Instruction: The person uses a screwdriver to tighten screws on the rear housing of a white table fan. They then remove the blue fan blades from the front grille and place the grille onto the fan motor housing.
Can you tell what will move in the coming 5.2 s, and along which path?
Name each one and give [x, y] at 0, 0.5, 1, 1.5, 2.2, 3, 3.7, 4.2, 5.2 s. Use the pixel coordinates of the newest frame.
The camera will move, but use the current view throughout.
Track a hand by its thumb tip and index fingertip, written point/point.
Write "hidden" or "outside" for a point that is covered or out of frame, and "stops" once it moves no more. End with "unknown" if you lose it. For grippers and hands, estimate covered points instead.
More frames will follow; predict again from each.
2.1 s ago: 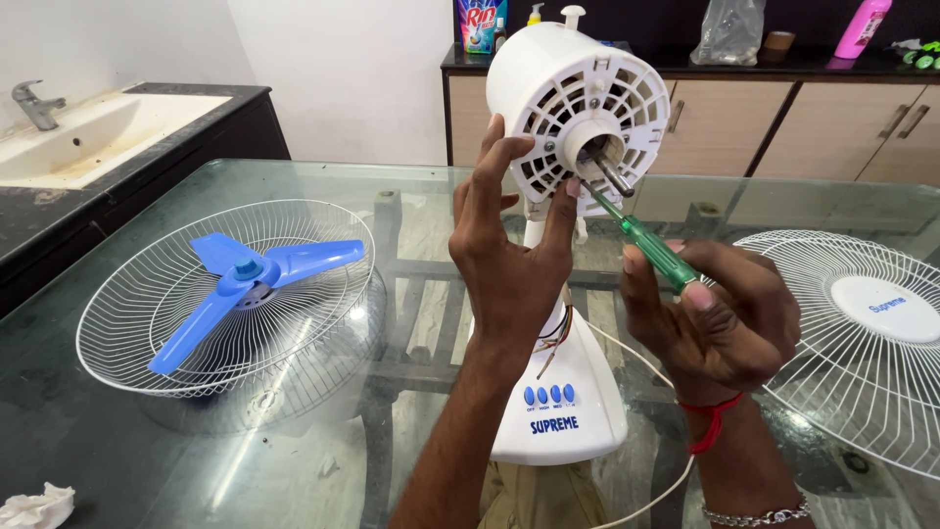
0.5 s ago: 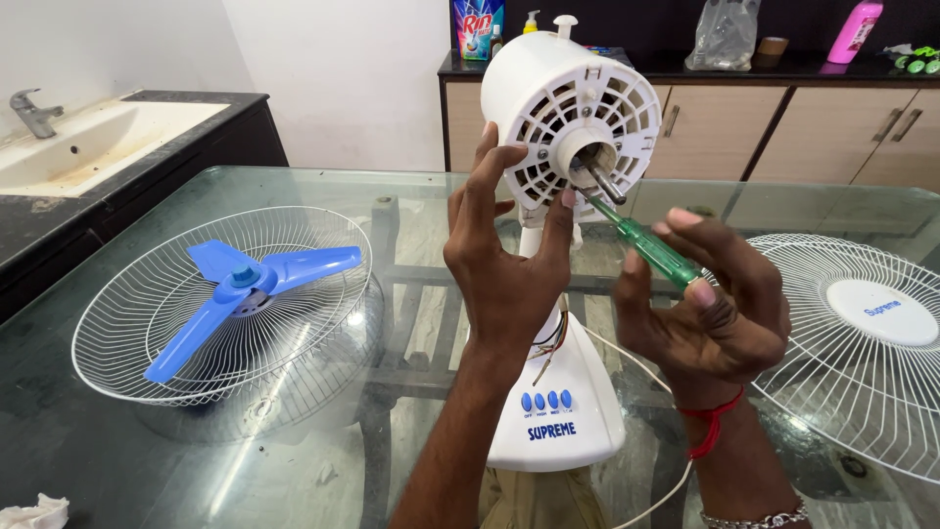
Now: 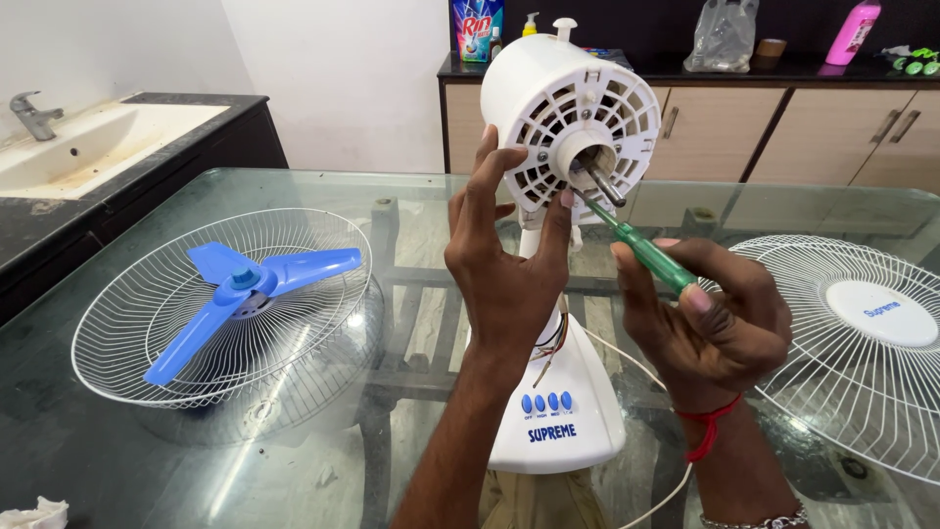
right hand: [616, 257]/[696, 280] [623, 256]/[704, 274] [634, 251]/[701, 250] [614, 259]/[686, 283] [616, 269]/[682, 289] [618, 270]/[690, 290] [626, 269]/[692, 281] [623, 276]/[701, 297] [631, 259]/[705, 253]

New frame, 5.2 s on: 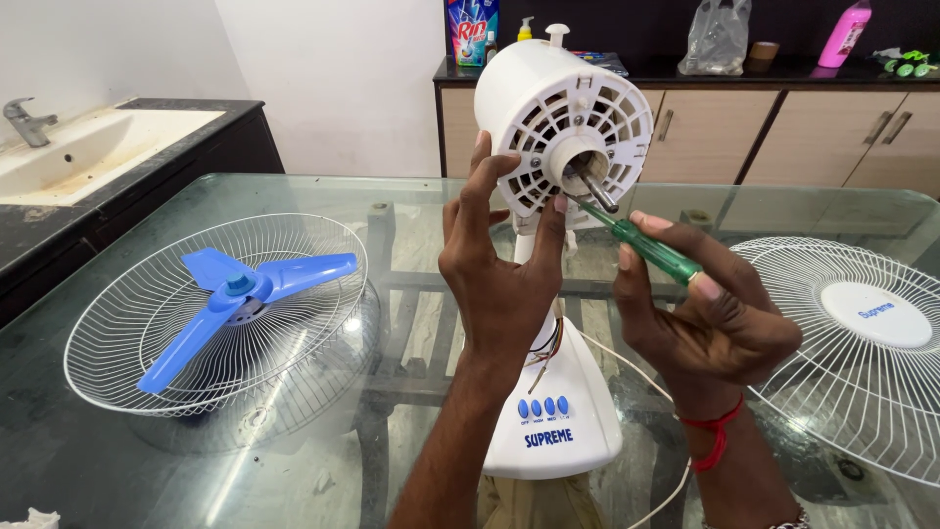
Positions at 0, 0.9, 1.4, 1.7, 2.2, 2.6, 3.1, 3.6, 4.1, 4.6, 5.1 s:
green screwdriver: [640, 245] [621, 261] [623, 258] [618, 260] [622, 260] [617, 258] [630, 251] [610, 254] [621, 259] [640, 236] [634, 226]
left hand: [559, 206]/[509, 155] [562, 206]/[510, 155] [561, 205]/[511, 154] [562, 204]/[511, 154] [562, 204]/[509, 152] [560, 203]/[498, 144] [561, 205]/[505, 150] [551, 199]/[488, 140] [546, 201]/[488, 143] [559, 210]/[450, 153] [563, 216]/[496, 168]
right hand: [623, 263]/[695, 257] [600, 278]/[662, 297] [602, 273]/[657, 283] [593, 277]/[653, 293] [604, 275]/[657, 278] [597, 277]/[641, 269] [614, 270]/[644, 254] [598, 270]/[630, 271] [603, 270]/[654, 274] [643, 255]/[685, 250] [659, 274]/[643, 214]

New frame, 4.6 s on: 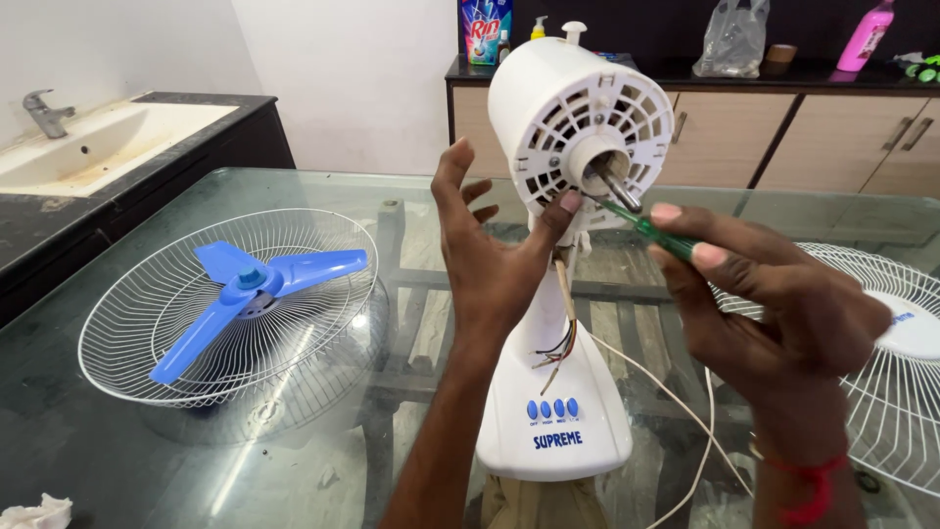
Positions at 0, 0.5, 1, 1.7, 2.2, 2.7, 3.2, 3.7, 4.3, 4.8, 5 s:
green screwdriver: [658, 235] [650, 225] [631, 218] [630, 215] [631, 214] [629, 210] [639, 215] [657, 230] [619, 185] stops
left hand: [573, 208]/[464, 149] [577, 214]/[508, 165] [545, 199]/[525, 151] [570, 229]/[496, 145] [568, 237]/[477, 142] [575, 233]/[477, 144] [576, 234]/[478, 145] [579, 233]/[477, 142] [573, 221]/[464, 129] [575, 214]/[466, 116] [570, 216]/[468, 116]
right hand: [660, 254]/[705, 249] [675, 274]/[660, 213] [671, 298]/[655, 227] [692, 278]/[655, 224] [684, 276]/[649, 219] [666, 272]/[651, 219] [662, 253]/[650, 213] [654, 248]/[652, 213] [652, 239]/[632, 193] stops

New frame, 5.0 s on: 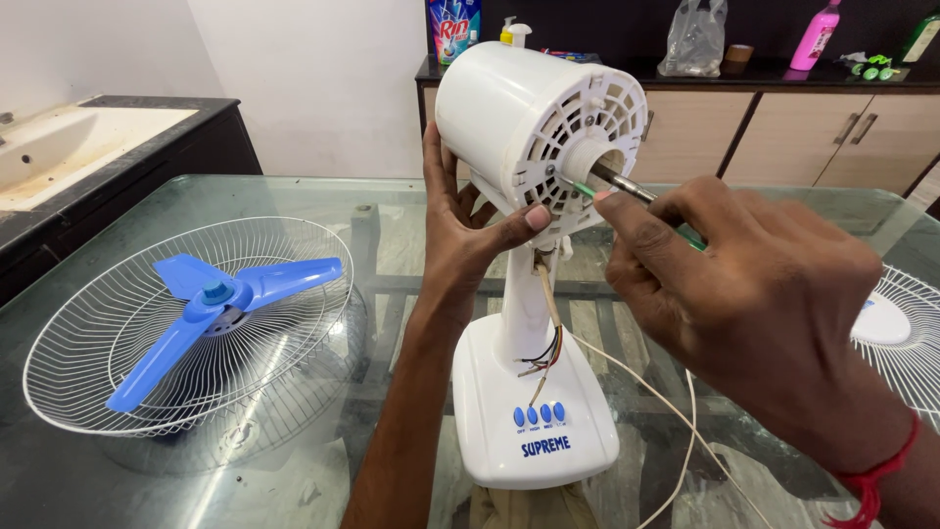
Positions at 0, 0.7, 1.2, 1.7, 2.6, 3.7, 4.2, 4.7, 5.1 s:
green screwdriver: [590, 193] [580, 187] [585, 187] [580, 189] [711, 190] [680, 186] [679, 179] [642, 166] [609, 163]
left hand: [544, 224]/[437, 122] [547, 231]/[439, 124] [548, 234]/[439, 123] [548, 235]/[440, 122] [549, 233]/[437, 120] [573, 101]/[577, 86] stops
right hand: [626, 243]/[608, 205] [668, 244]/[609, 198] [659, 238]/[608, 192] [618, 246]/[605, 198] [676, 182]/[721, 174] [670, 188]/[673, 154] [672, 184]/[671, 148] [656, 211]/[656, 164] [675, 227]/[647, 185]

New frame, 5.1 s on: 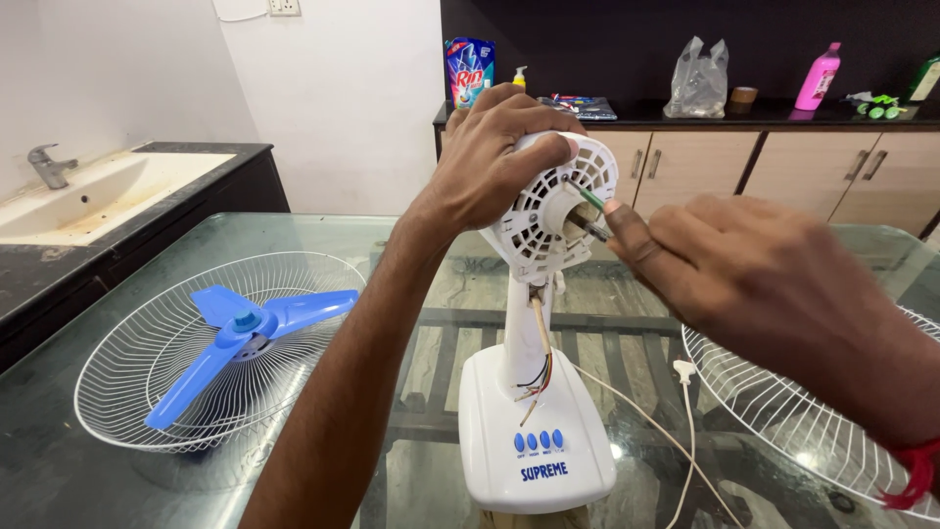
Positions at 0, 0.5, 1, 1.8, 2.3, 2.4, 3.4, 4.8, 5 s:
green screwdriver: [595, 201] [603, 199] [604, 203] [650, 233] [649, 250] [650, 250] [610, 222] [614, 230] [617, 231]
right hand: [655, 257]/[629, 220] [652, 256]/[624, 202] [627, 254]/[619, 193] [659, 247]/[657, 223] [642, 254]/[644, 233] [642, 254]/[644, 232] [636, 277]/[625, 221] [627, 241]/[618, 259] [634, 233]/[639, 286]

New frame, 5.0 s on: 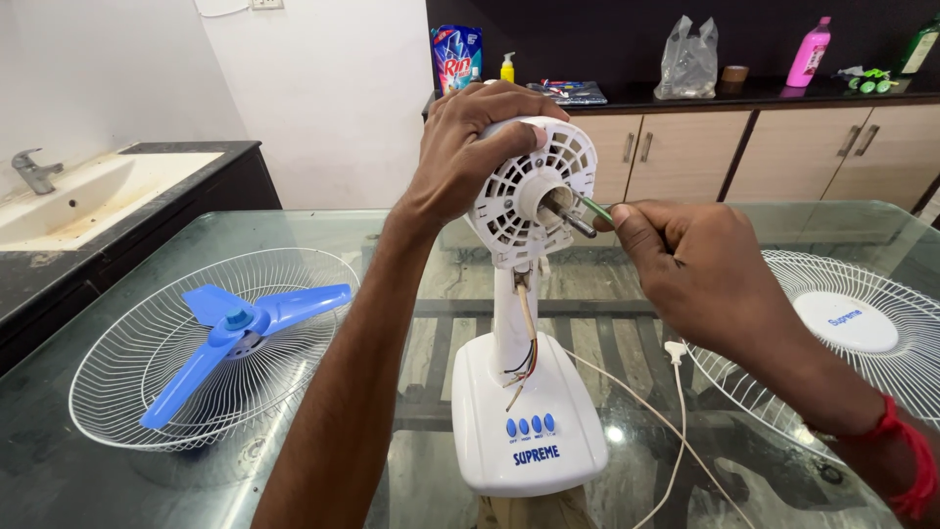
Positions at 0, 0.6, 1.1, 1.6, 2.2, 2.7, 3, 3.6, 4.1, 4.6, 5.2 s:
green screwdriver: [601, 213] [710, 255] [703, 242] [627, 307] [592, 333] [529, 357] [410, 353] [418, 398] [421, 399] [544, 386] [675, 376]
left hand: [533, 149]/[550, 120] [528, 164]/[514, 115] [482, 224]/[464, 196] [497, 331]/[495, 311] [541, 383]/[543, 346] [507, 381]/[505, 372] [394, 382]/[390, 368] [409, 420]/[394, 416] [417, 417]/[403, 413] [534, 412]/[531, 411] [394, 346]/[378, 315]
right hand: [617, 215]/[624, 268] [678, 248]/[693, 230] [668, 235]/[679, 238] [604, 313]/[622, 313] [587, 346]/[585, 318] [573, 351]/[568, 329] [571, 338]/[578, 319] [583, 331]/[589, 312] [594, 318]/[602, 313] [555, 376]/[548, 351] [650, 365]/[667, 351]

